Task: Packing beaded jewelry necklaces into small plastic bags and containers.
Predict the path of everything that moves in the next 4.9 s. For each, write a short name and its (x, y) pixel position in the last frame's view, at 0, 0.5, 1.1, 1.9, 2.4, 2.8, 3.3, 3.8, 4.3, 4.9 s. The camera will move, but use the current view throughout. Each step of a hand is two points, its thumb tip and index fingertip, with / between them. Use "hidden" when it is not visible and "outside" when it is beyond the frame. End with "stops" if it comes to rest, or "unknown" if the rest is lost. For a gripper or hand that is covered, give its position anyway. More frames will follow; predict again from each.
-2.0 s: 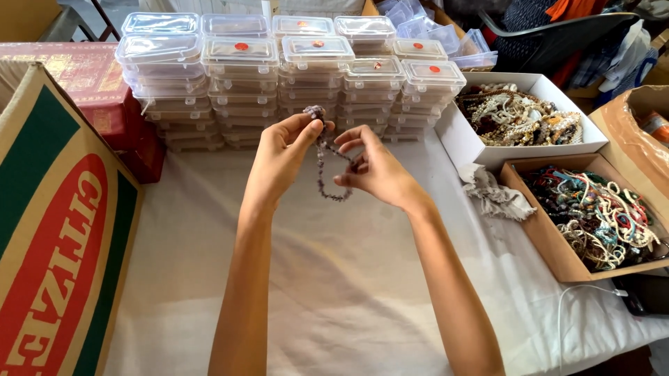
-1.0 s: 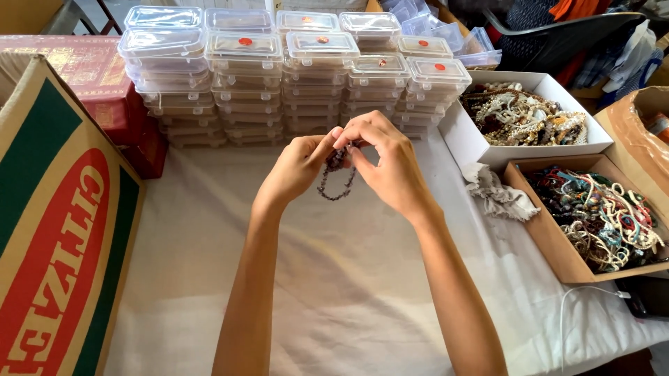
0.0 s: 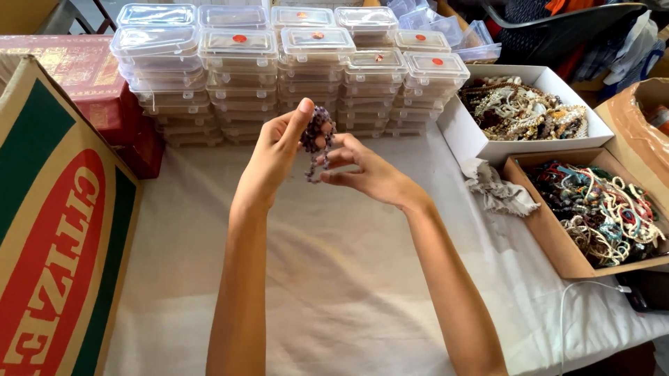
purple beaded necklace: (318, 136) (314, 123) (328, 139) (334, 178) (346, 166) (345, 165) (334, 154) (329, 141) (334, 147) hidden
left hand: (305, 100)/(327, 132) (297, 102)/(315, 104) (320, 121)/(328, 127) (343, 140)/(338, 172) (352, 178)/(349, 169) (349, 176)/(348, 168) (337, 156)/(346, 156) (326, 130)/(339, 136) (330, 131)/(338, 153) (359, 155)/(337, 175)
right hand: (325, 177)/(321, 147) (337, 164)/(343, 138) (342, 145)/(339, 130) (342, 174)/(354, 148) (356, 168)/(361, 148) (359, 163)/(355, 143) (354, 153)/(350, 128) (349, 155)/(339, 119) (352, 141)/(345, 126) (353, 139)/(328, 133)

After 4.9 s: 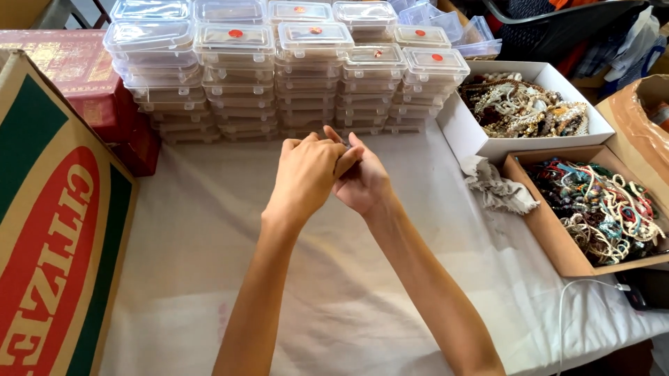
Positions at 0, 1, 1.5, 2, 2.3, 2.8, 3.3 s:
purple beaded necklace: hidden (347, 172) (347, 170) (333, 201) (326, 217) (342, 218) (344, 215)
left hand: (361, 152)/(338, 172) (348, 152)/(334, 157) (345, 160)/(337, 157) (353, 132)/(339, 134) (357, 151)/(343, 154) (318, 228)/(326, 194) (325, 219)/(337, 175)
right hand: (354, 136)/(328, 130) (344, 146)/(330, 143) (345, 145)/(336, 144) (335, 196)/(333, 199) (318, 218)/(320, 200) (363, 236)/(338, 192) (355, 231)/(346, 176)

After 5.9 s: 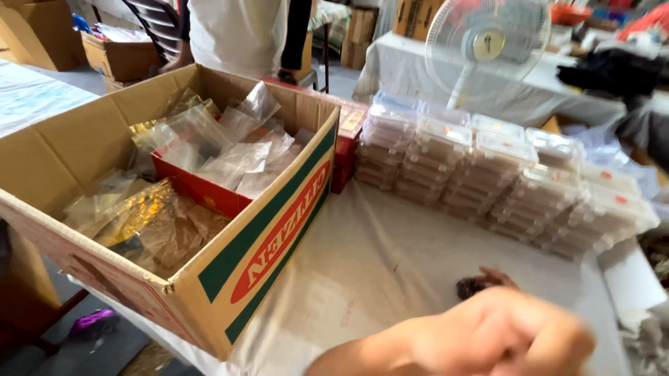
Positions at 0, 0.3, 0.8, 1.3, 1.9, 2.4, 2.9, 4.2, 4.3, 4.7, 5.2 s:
small clear zip bag: hidden hidden hidden hidden hidden (195, 150) (357, 106) (482, 218) (487, 214) (511, 221) (521, 212)
right hand: (480, 294)/(481, 266) (480, 291)/(480, 269) (480, 292)/(478, 282) (473, 300)/(472, 286) (477, 307)/(477, 293) (474, 302)/(474, 289) (493, 282)/(489, 267) (521, 227)/(523, 225) (524, 223)/(525, 223) (510, 233)/(523, 238) (504, 241)/(514, 240)

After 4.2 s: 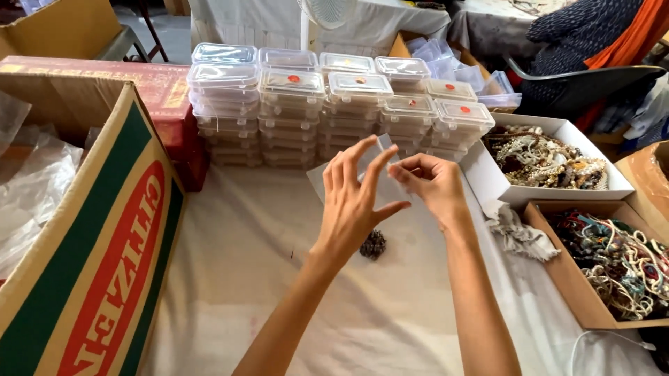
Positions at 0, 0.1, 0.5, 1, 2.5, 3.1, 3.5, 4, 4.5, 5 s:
purple beaded necklace: (372, 245) (372, 245) (372, 245) (372, 245) (368, 240) (360, 238) (402, 196) (390, 203) (401, 208) (397, 207)
small clear zip bag: (355, 175) (359, 170) (382, 169) (389, 157) (355, 200) (359, 200) (373, 203) (372, 205) (383, 201) (382, 198)
left hand: (409, 206)/(391, 146) (409, 201)/(390, 159) (389, 171)/(376, 170) (381, 179)/(379, 173) (343, 190)/(353, 188) (344, 201)/(357, 192) (361, 209)/(370, 201) (377, 219)/(376, 199) (372, 226)/(385, 203) (386, 228)/(386, 192)
right hand: (393, 170)/(395, 167) (395, 167)/(396, 164) (386, 180)/(398, 180) (383, 190)/(391, 185) (372, 270)/(363, 230) (365, 255)/(361, 239) (388, 209)/(389, 193) (388, 216)/(387, 200) (397, 219)/(395, 209) (393, 216)/(392, 204)

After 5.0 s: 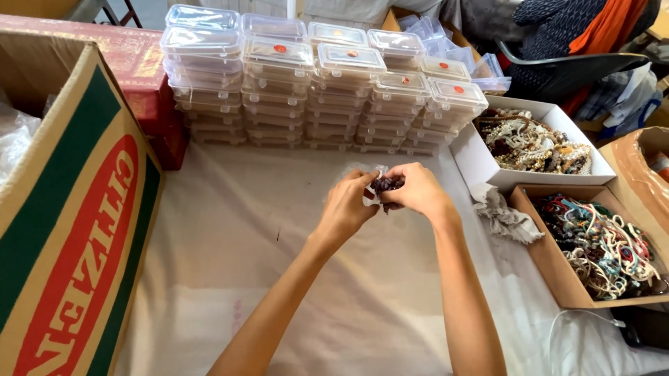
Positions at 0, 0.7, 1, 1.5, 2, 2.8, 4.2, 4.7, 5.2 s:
purple beaded necklace: (388, 189) (384, 206) (382, 203) (380, 205) (378, 206) (375, 222) (370, 219) (374, 211) (374, 210)
small clear zip bag: (373, 180) (378, 192) (375, 188) (374, 186) (374, 190) (377, 204) (367, 201) (373, 199) (367, 201)
left hand: (377, 210)/(378, 173) (373, 215)/(376, 185) (375, 211)/(374, 183) (375, 208)/(379, 177) (369, 204)/(372, 178) (363, 215)/(373, 199) (355, 214)/(358, 182) (357, 211)/(367, 190) (366, 215)/(362, 197)
right hand: (384, 198)/(383, 185) (371, 200)/(390, 185) (381, 193)/(382, 188) (377, 193)/(389, 191) (376, 197)/(391, 181) (382, 215)/(388, 197) (382, 212)/(375, 206) (375, 205)/(375, 191) (378, 207)/(371, 193)

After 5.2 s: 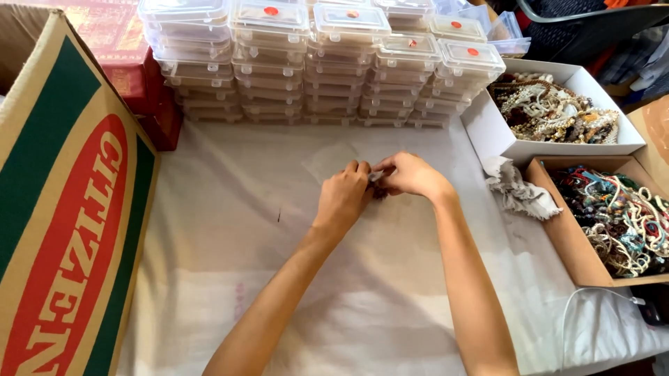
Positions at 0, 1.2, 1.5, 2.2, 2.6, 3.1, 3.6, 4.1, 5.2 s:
purple beaded necklace: (378, 187) (372, 181) (360, 180) (358, 174) (358, 176) (356, 176) (361, 169) (358, 180) (368, 171)
small clear zip bag: (370, 176) (371, 174) (365, 177) (362, 172) (362, 173) (360, 173) (361, 169) (364, 168) (370, 155)
left hand: (370, 192)/(365, 173) (356, 183)/(362, 164) (345, 178)/(354, 164) (358, 184)/(352, 171) (361, 187)/(351, 169) (352, 181)/(351, 170) (341, 170)/(338, 162) (349, 154)/(345, 152) (356, 117)/(339, 101)
right hand: (383, 183)/(375, 169) (368, 178)/(378, 177) (376, 197)/(374, 175) (365, 176)/(376, 172) (365, 175)/(372, 171) (365, 186)/(374, 176) (385, 166)/(380, 158) (396, 150)/(394, 144) (381, 157)/(389, 152)

